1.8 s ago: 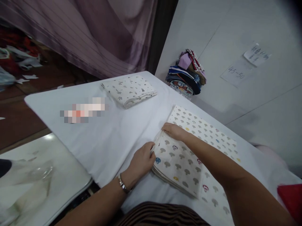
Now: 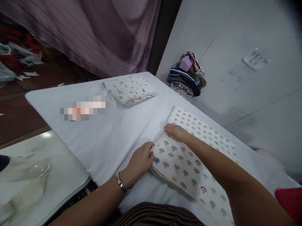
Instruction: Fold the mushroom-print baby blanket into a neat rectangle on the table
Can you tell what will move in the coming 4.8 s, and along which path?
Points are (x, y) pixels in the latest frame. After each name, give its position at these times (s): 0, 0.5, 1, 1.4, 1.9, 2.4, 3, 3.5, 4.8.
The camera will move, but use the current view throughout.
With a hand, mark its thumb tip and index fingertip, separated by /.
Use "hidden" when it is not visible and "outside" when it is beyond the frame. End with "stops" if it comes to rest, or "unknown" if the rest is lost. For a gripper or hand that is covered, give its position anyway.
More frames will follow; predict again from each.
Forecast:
left hand: (151, 153)/(155, 147) (151, 153)/(155, 142) (152, 154)/(158, 148) (153, 153)/(157, 149) (157, 134)/(156, 136) (159, 133)/(158, 134) (160, 132)/(159, 133) (157, 138)/(157, 139) (157, 141)/(157, 139)
right hand: (167, 132)/(163, 134) (167, 133)/(164, 134) (166, 133)/(162, 131) (166, 133)/(161, 130) (168, 133)/(165, 134) (168, 133)/(163, 133) (167, 132)/(163, 133) (166, 132)/(162, 133) (169, 127)/(163, 126)

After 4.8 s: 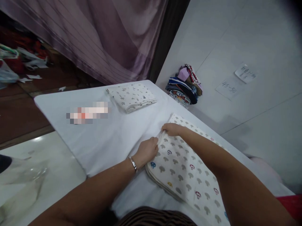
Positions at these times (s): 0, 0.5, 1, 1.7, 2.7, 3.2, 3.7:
mushroom-print baby blanket: (185, 159) (186, 157) (183, 150) stops
right hand: (168, 133)/(162, 132) (173, 124)/(168, 123) (175, 112)/(173, 111) (175, 115)/(174, 114) (176, 111)/(175, 111) (175, 112)/(173, 111) (171, 113)/(171, 114)

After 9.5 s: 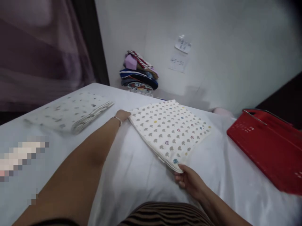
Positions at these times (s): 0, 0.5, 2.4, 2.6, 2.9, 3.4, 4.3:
mushroom-print baby blanket: (170, 127) (172, 137) (170, 128) (171, 126) (174, 125) (178, 129) (179, 132)
right hand: (179, 164)/(177, 168) (189, 183)/(190, 197) (203, 115)/(210, 116) (203, 126)/(210, 124) (199, 149)/(204, 145) (208, 165)/(210, 154) (180, 164)/(178, 165)

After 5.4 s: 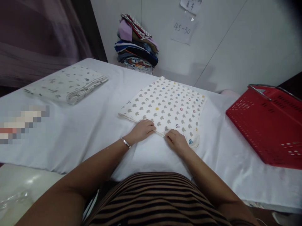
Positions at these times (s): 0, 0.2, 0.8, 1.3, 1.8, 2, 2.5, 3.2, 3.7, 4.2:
left hand: (155, 131)/(156, 131) (156, 130)/(156, 131) (159, 132)/(159, 133) (161, 130)/(159, 132) (161, 130)/(159, 131) (161, 130)/(159, 131) (161, 132)/(159, 133) stops
right hand: (166, 137)/(165, 137) (166, 137)/(165, 137) (167, 135)/(166, 136) (203, 146)/(198, 144) (193, 145)/(189, 144) (193, 145)/(188, 145) (194, 149)/(189, 147) (197, 138)/(198, 141) (199, 140)/(200, 142) (200, 144)/(196, 142)

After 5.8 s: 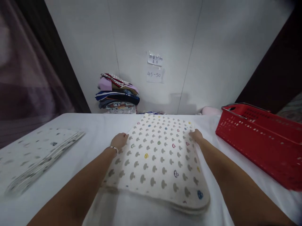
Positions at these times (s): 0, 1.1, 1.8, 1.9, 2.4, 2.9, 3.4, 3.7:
mushroom-print baby blanket: (159, 151) (150, 149) (149, 146) (149, 150) (150, 156) (150, 153) (149, 150) (148, 150)
left hand: (128, 135)/(127, 139) (120, 134)/(114, 141) unknown
right hand: (190, 134)/(193, 131) (171, 127)/(178, 121) (192, 169)/(195, 155) (192, 170)/(194, 155) (180, 184)/(176, 185) (170, 185)/(169, 190) (170, 186)/(167, 189) (168, 192)/(164, 189)

